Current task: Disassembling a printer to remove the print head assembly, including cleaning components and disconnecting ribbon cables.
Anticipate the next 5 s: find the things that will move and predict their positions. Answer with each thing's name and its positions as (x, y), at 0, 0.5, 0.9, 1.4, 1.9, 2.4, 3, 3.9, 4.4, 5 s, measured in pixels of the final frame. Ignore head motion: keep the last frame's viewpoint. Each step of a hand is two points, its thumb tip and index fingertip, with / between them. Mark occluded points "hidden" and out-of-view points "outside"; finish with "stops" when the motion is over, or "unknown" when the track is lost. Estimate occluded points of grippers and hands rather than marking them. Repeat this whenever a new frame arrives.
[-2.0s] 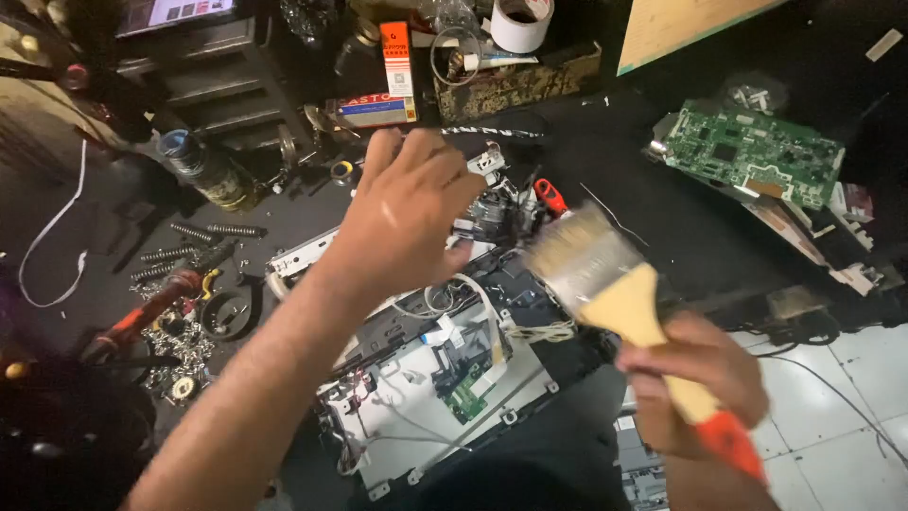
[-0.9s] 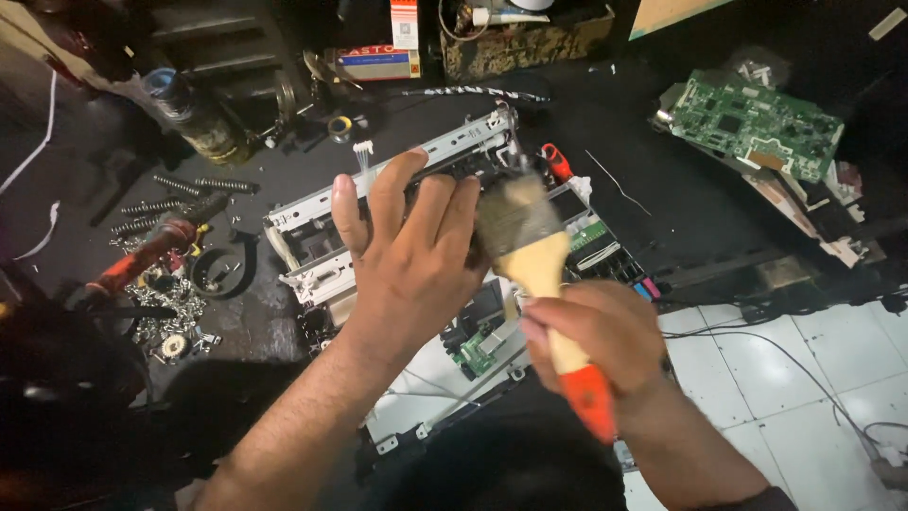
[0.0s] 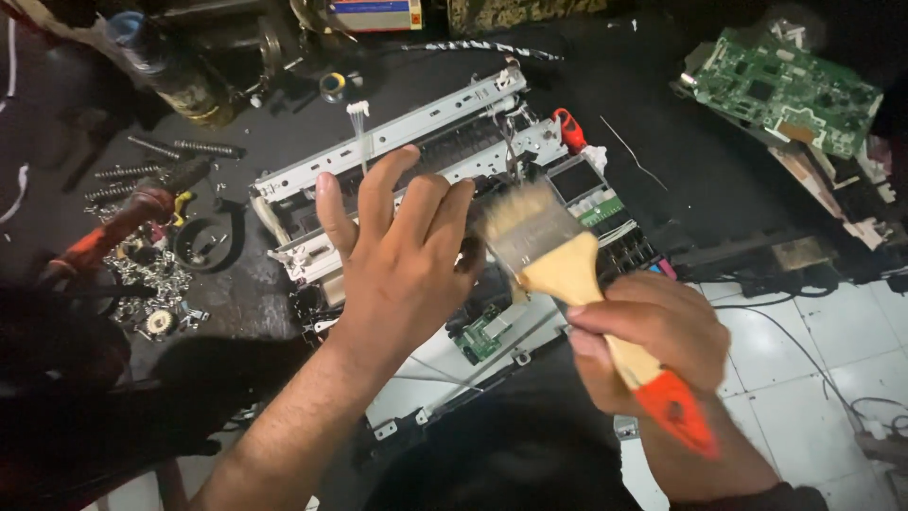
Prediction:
wooden paintbrush with orange handle tip: (570, 281) (773, 176) (556, 201) (523, 204) stops
black print head carriage assembly: (471, 241) (394, 226) (392, 224) (418, 218) (420, 236) (487, 263) (480, 307) (487, 301) (496, 295) (508, 287)
crumpled white tissue: (596, 158) (596, 158) (596, 158) (596, 158) (665, 136) (602, 269) (498, 285) (504, 290) (509, 320) (502, 366)
left hand: (448, 220)/(459, 193) (413, 247)/(362, 193) (408, 259)/(368, 192) (432, 250)/(405, 173) (439, 272)/(405, 202) (503, 284)/(468, 235) (501, 308)/(474, 261) (491, 296)/(482, 261) (507, 284)/(503, 262) (464, 254)/(493, 248)
right hand: (578, 326)/(574, 314) (839, 266)/(778, 208) (584, 278)/(563, 219) (622, 162)/(601, 127) (677, 142)/(687, 128) (572, 279)/(598, 249) (535, 258)/(507, 274) (532, 265)/(532, 297) (543, 284)/(523, 296) (561, 306)/(557, 345)

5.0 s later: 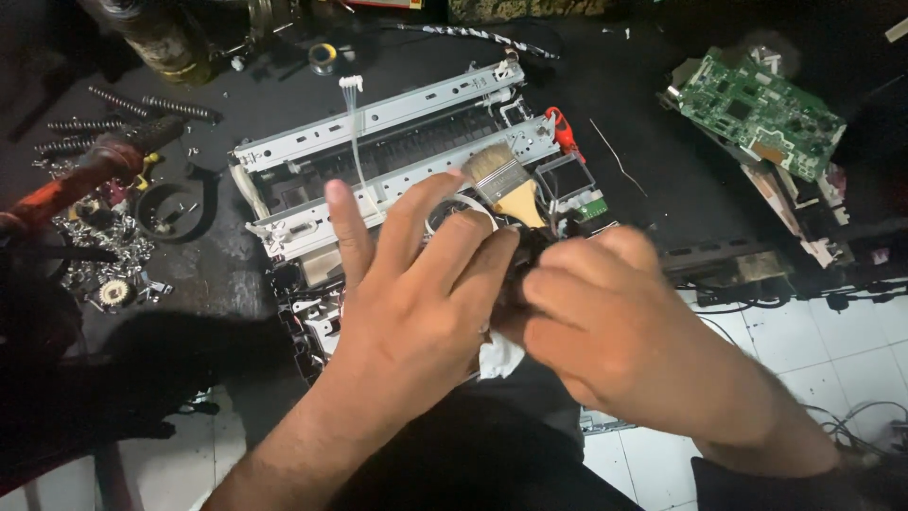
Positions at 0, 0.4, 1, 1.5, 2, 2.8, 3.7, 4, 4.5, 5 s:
crumpled white tissue: (499, 355) (522, 348) (501, 309) (530, 329) (521, 324) (511, 303) hidden hidden (736, 222) (668, 312)
left hand: (468, 240)/(498, 236) (482, 226)/(501, 248) (472, 311)/(497, 241) (475, 301)/(500, 236) (475, 266)/(496, 240) (490, 282)/(498, 238) (520, 271)/(515, 250) (520, 273)/(519, 258) (511, 322)/(510, 256) (502, 263)/(498, 239)
right hand: (562, 299)/(554, 338) (528, 318)/(561, 338) (559, 297)/(535, 294) (581, 315)/(522, 284) (514, 325)/(518, 297) (507, 280)/(515, 272) (548, 281)/(533, 292) (533, 267)/(542, 302) (725, 210)/(750, 202) (577, 295)/(603, 268)

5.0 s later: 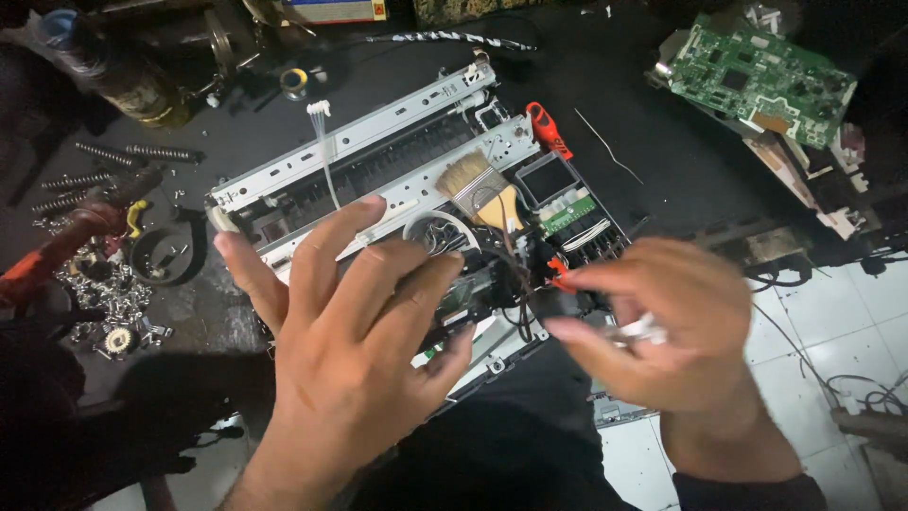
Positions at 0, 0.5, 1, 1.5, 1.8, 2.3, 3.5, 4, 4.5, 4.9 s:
black print head carriage assembly: (468, 294) (469, 300) (462, 301) (464, 297) (479, 299) (485, 300) (490, 299) (492, 295) (490, 296) (470, 297)
crumpled white tissue: (641, 332) (595, 366) (573, 384) (642, 331) (545, 302) (552, 271) (579, 294) (577, 285) (583, 285) (568, 271)
left hand: (463, 294)/(451, 274) (473, 295)/(456, 284) (475, 307)/(487, 250) (469, 307)/(449, 263) (486, 307)/(461, 275) (489, 306)/(466, 281) (477, 302)/(474, 285) (476, 292)/(474, 275) (480, 300)/(471, 273) (479, 302)/(458, 273)
right hand: (545, 320)/(570, 290) (522, 335)/(516, 285) (493, 393)/(508, 283) (624, 307)/(617, 302) (568, 284)/(547, 281) (571, 276)/(545, 282) (537, 279)/(564, 232) (533, 279)/(553, 220) (535, 279)/(567, 209) (585, 272)/(609, 268)

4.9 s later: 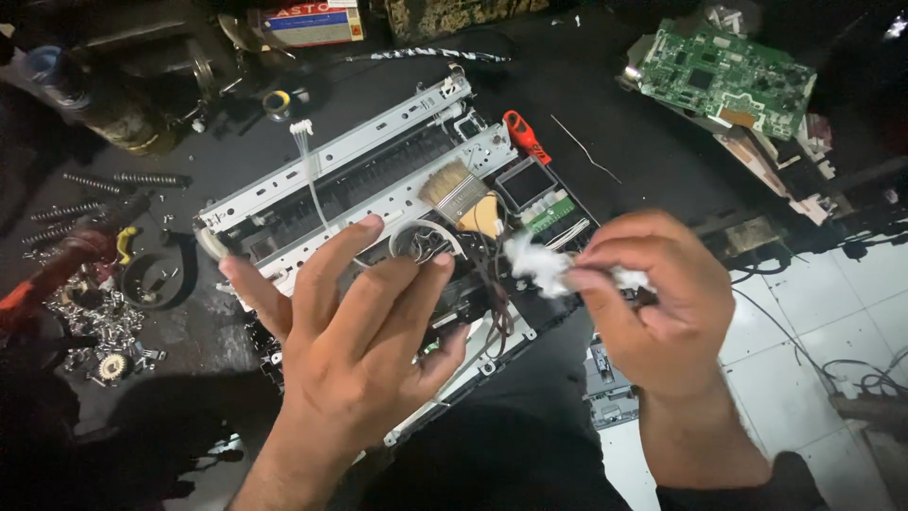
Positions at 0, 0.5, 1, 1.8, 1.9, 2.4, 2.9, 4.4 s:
wooden paintbrush with orange handle tip: (477, 213) (477, 213) (477, 213) (477, 213) (477, 213) (477, 213) (492, 219) (590, 202)
black print head carriage assembly: (454, 295) (451, 294) (438, 298) (405, 135) (418, 130) (414, 146) (411, 159) (417, 170)
crumpled white tissue: (546, 265) (612, 269) (654, 286) (672, 276) (667, 272) (620, 278) hidden (657, 249)
left hand: (463, 300)/(440, 273) (464, 300)/(440, 272) (463, 329)/(433, 263) (383, 157)/(414, 99) (389, 147)/(432, 99) (348, 139)/(417, 117) (356, 151)/(425, 131) (360, 159)/(434, 147)
right hand: (563, 266)/(584, 260) (632, 250)/(623, 246) (656, 260)/(641, 276) (662, 271)/(663, 265) (654, 265)/(659, 264) (582, 283)/(581, 243) (526, 260)/(530, 235) (617, 252)/(617, 233)

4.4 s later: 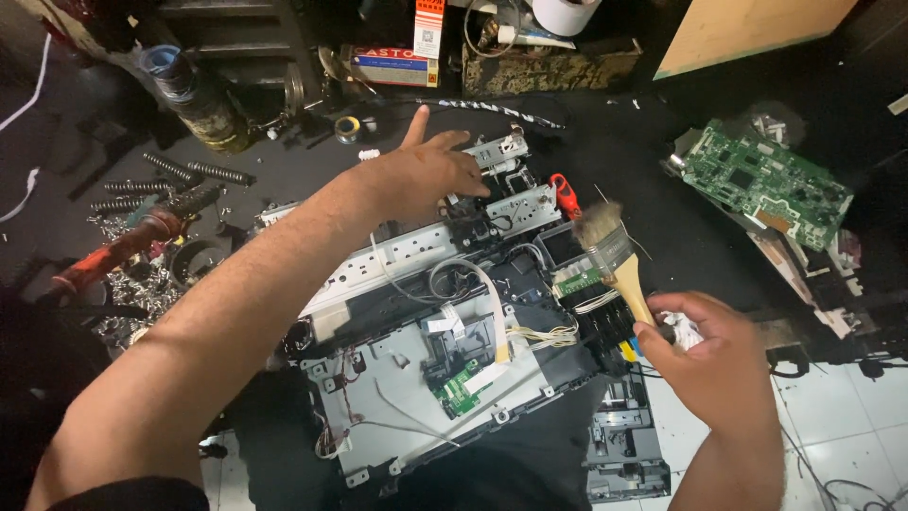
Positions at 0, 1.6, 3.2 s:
wooden paintbrush with orange handle tip: (626, 274) (513, 193) (515, 193)
crumpled white tissue: (682, 331) (564, 216) (689, 305)
left hand: (416, 194)/(485, 195) outside/(330, 485) unknown
right hand: (643, 325)/(646, 308) (524, 229)/(547, 207) (698, 317)/(713, 276)

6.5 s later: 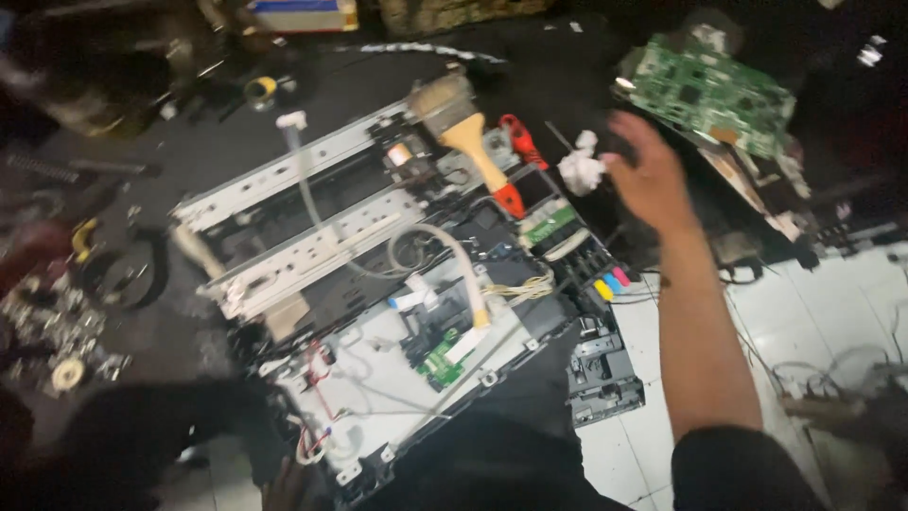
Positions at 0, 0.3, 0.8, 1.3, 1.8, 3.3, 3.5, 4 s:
left hand: (330, 496)/(322, 464) outside/(317, 468) outside/(316, 468) outside/(316, 468) outside/(312, 471) (248, 485)/(235, 477) (281, 475)/(262, 461) (274, 467)/(268, 463)
right hand: (608, 157)/(620, 115) (701, 257)/(694, 255) (423, 485)/(434, 465) (394, 481)/(401, 465) (386, 469)/(395, 456) (371, 464)/(383, 450) (367, 457)/(375, 451) (324, 493)/(286, 456)

